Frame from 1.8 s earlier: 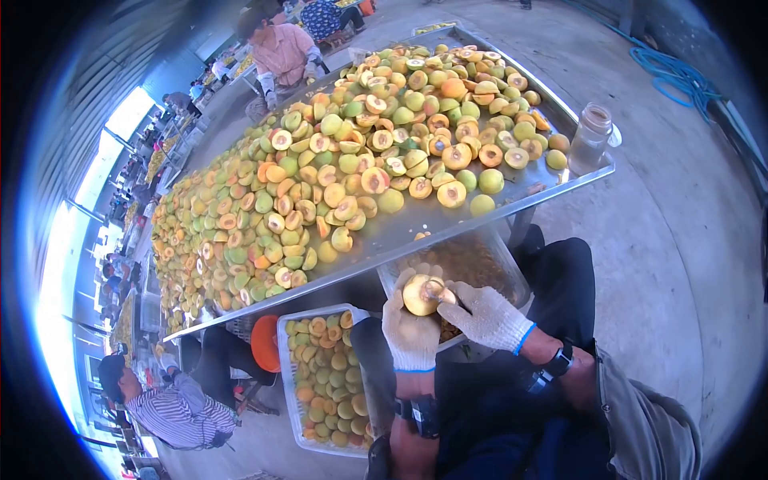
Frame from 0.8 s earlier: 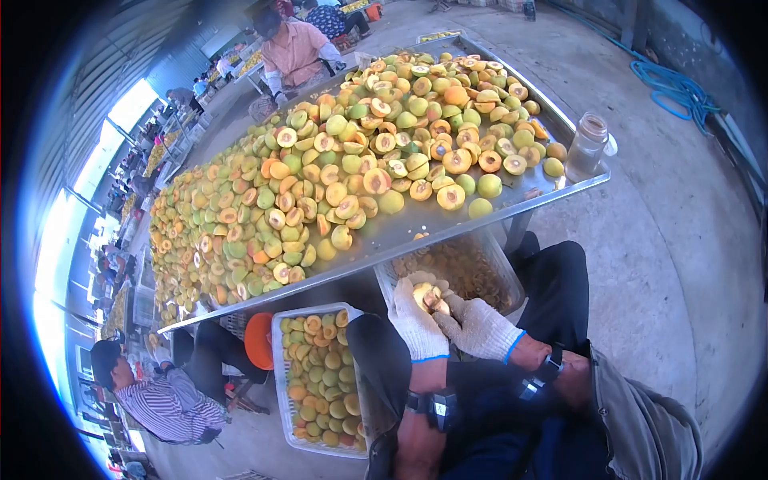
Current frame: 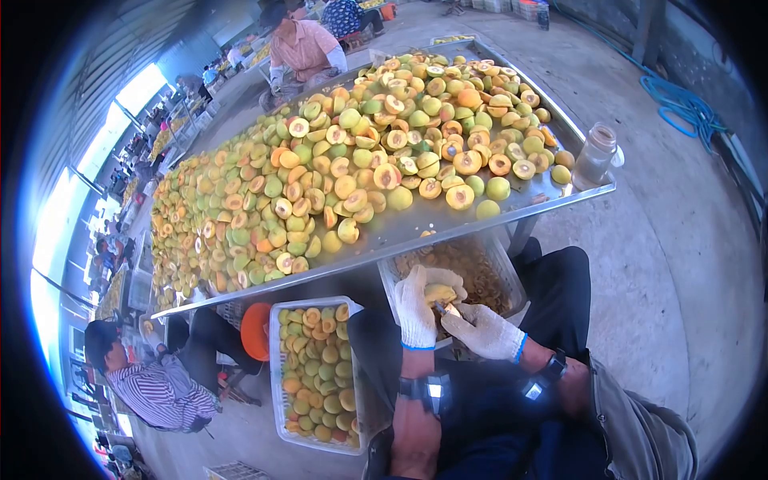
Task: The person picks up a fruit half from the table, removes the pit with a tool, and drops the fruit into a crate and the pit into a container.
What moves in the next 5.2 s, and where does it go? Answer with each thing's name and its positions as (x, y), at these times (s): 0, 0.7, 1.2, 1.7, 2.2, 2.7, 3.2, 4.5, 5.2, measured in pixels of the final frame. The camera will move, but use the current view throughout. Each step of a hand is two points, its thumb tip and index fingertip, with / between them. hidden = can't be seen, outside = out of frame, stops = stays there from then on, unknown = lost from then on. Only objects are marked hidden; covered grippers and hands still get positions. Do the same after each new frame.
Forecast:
metal pitting tool: (450, 310) (447, 310) (455, 297) (482, 285) (466, 294) (450, 301) (447, 304) (449, 281) (435, 288)
yellow peach half: (439, 294) (438, 294) (439, 284) (360, 295) (280, 415) hidden hidden hidden hidden
orange-fleshed peach half: (348, 230) (348, 230) (348, 230) (348, 230) (348, 230) (348, 230) (348, 230) (362, 247) (419, 280)
left hand: (416, 269)/(449, 281) (399, 269)/(444, 280) (401, 267)/(439, 262) (359, 297)/(349, 282) (283, 410)/(273, 411) (289, 401)/(276, 396) (289, 396)/(287, 394) (338, 245)/(355, 234) (391, 285)/(408, 261)
right hand: (446, 320)/(445, 329) (443, 316)/(457, 340) (455, 301)/(469, 326) (487, 272)/(483, 291) (467, 283)/(469, 303) (450, 292)/(453, 312) (448, 296)/(450, 317) (449, 295)/(451, 305) (435, 299)/(441, 292)

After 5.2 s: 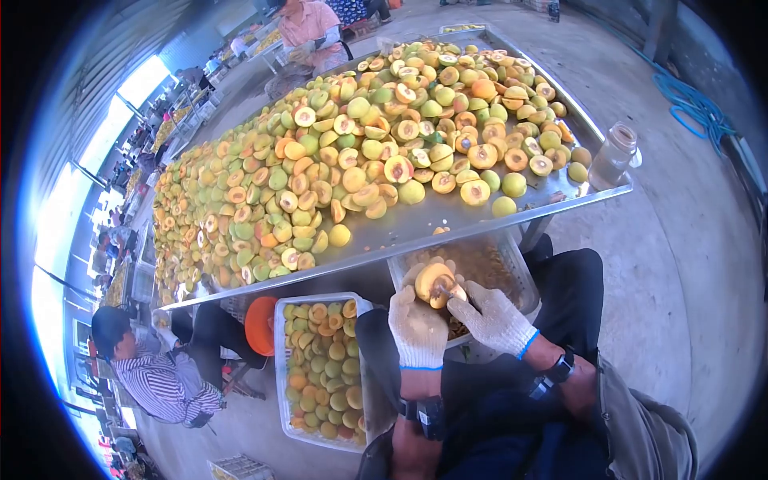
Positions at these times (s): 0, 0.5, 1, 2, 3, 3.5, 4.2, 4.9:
metal pitting tool: (451, 292) (455, 300) (464, 308) (469, 323) (496, 292) (482, 284) (415, 321) (399, 329)
orange-fleshed peach half: (434, 283) (440, 291) (451, 297) (467, 311) (455, 283) (372, 304) (333, 330) (383, 318)
left hand: (406, 290)/(423, 263) (412, 275)/(431, 265) (424, 279)/(445, 273) (438, 282)/(472, 299) (414, 272)/(450, 259) (347, 304)/(359, 288) (303, 336)/(318, 311) (353, 310)/(369, 297)
right hand: (452, 304)/(457, 295) (454, 310)/(465, 307) (462, 317)/(468, 311) (469, 329)/(476, 359) (507, 287)/(508, 319) (486, 292)/(487, 311) (413, 326)/(422, 326) (398, 336)/(411, 339)

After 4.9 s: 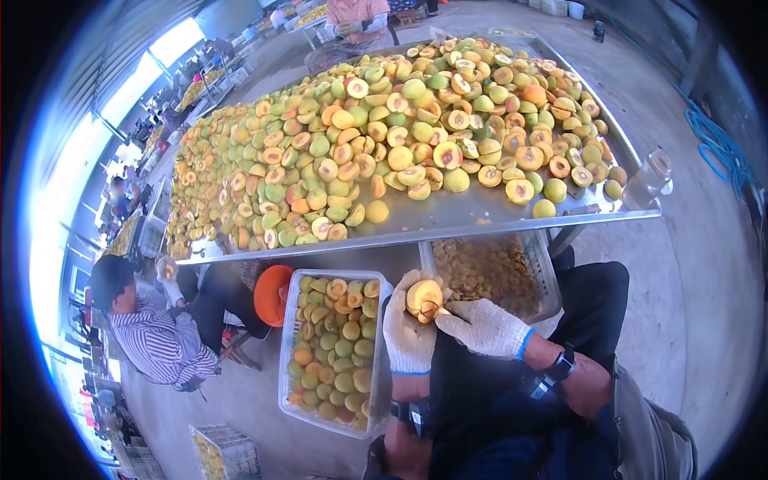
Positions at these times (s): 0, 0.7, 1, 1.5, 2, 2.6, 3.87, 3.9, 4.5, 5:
metal pitting tool: (439, 312) (438, 325) (444, 331) (462, 321) (508, 273) (499, 291) (507, 295) (507, 295) (508, 284) (499, 293)
orange-fleshed peach half: (424, 299) (432, 309) (435, 307) (434, 293) (353, 308) (286, 333) hidden hidden hidden hidden
yellow peach half: (377, 212) (377, 212) (377, 212) (377, 212) (377, 212) (377, 212) (374, 200) (374, 202) (452, 277) (483, 284)
left hand: (396, 286)/(414, 274) (393, 289)/(423, 297) (390, 292)/(429, 294) (393, 284)/(426, 274) (350, 309)/(347, 295) (293, 329)/(277, 332) (390, 207)/(383, 204) (389, 207)/(383, 205) (425, 262)/(453, 252) (450, 266)/(481, 261)
right hand: (440, 318)/(448, 324) (444, 330)/(452, 353) (454, 327)/(461, 354) (467, 318)/(472, 352) (513, 277)/(510, 299) (503, 293)/(502, 314) (502, 308)/(507, 316) (503, 309)/(507, 316) (511, 299)/(516, 297) (500, 308)/(510, 297)

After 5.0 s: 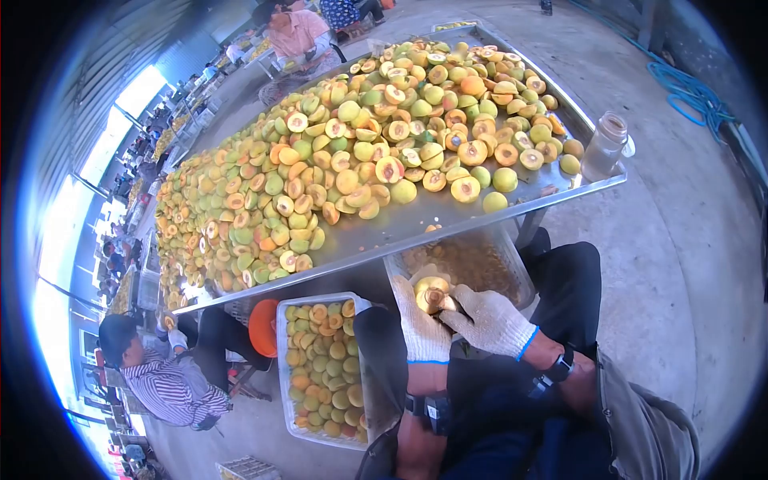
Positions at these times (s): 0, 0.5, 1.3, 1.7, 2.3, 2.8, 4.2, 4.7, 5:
metal pitting tool: (444, 300) (450, 292) (448, 310) (454, 315) (459, 318) (464, 301) (455, 292) (446, 299) (441, 296)
yellow peach half: (431, 293) (435, 289) (437, 299) (445, 301) (456, 309) (435, 285) (282, 347) hidden hidden
left hand: (392, 281)/(427, 270) (410, 285)/(427, 261) (413, 283)/(439, 279) (416, 271)/(459, 291) (435, 276)/(470, 300) (402, 272)/(438, 266) (275, 346)/(278, 351) (293, 343)/(290, 343) (291, 341)/(291, 343)
right hand: (445, 315)/(457, 302) (450, 303)/(459, 294) (448, 321)/(454, 312) (452, 320)/(469, 345) (459, 326)/(473, 343) (477, 300)/(479, 326) (455, 291)/(460, 308) (446, 300)/(452, 315) (440, 299)/(446, 314)

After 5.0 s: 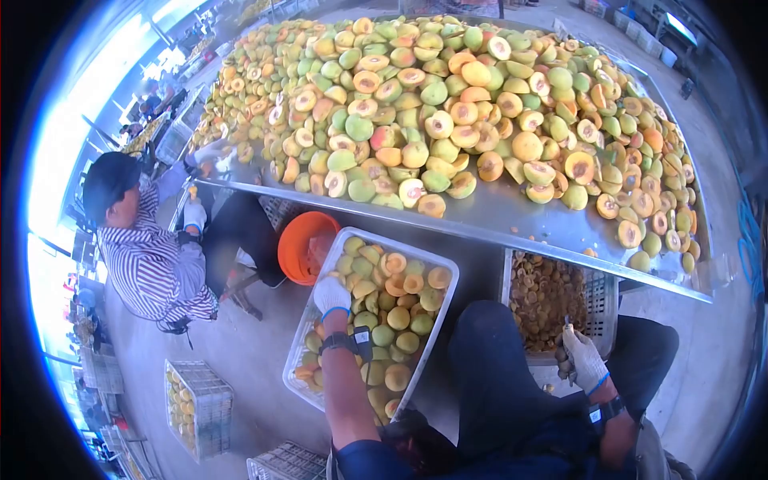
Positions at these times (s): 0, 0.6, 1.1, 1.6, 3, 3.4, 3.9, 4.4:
metal pitting tool: (568, 324) (583, 328) (609, 339) (610, 336) (630, 323) (621, 322) (607, 327) (598, 335)
yellow peach half: (539, 172) (539, 172) (539, 172) (539, 172) (588, 302) (598, 322) (591, 326) (585, 328)
left hand: (339, 281)/(337, 282) (358, 278)/(349, 280) (373, 388)/(369, 379) (551, 295)/(551, 288) (590, 311)/(587, 282) (588, 321)/(593, 300) (585, 329)/(587, 315) (567, 314)/(583, 303)
right hand: (567, 328)/(562, 344) (586, 333)/(575, 349) (608, 335)/(597, 350) (610, 336)/(596, 348) (628, 344)/(621, 333) (613, 332)/(619, 309) (600, 338)/(607, 334) (599, 352)/(597, 338)

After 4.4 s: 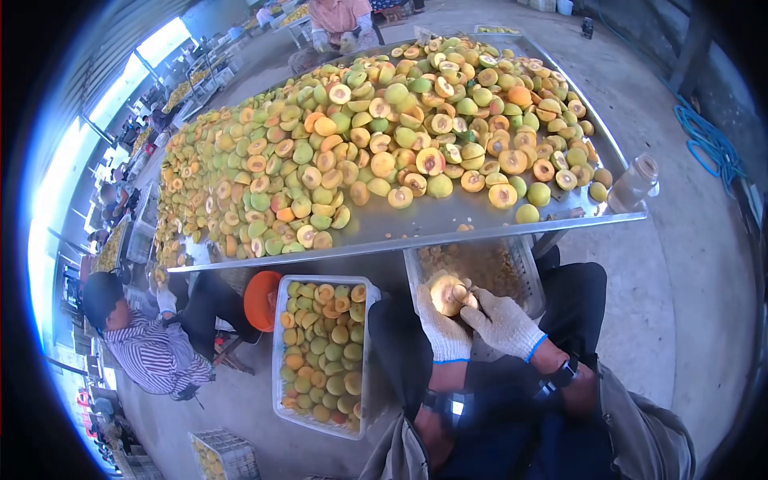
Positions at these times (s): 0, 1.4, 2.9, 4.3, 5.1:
metal pitting tool: (464, 296) (468, 310) (481, 312) (469, 287) (487, 299)
yellow peach half: (448, 294) (460, 294) (466, 292) (462, 302) (461, 303)
left hand: (420, 288)/(443, 274) (436, 274)/(461, 273) (434, 271)/(468, 273) (429, 285)/(455, 276) (438, 287)/(461, 283)
right hand: (465, 311)/(471, 299) (461, 314)/(467, 330) (492, 305)/(496, 334) (464, 303)/(475, 283) (486, 311)/(499, 303)

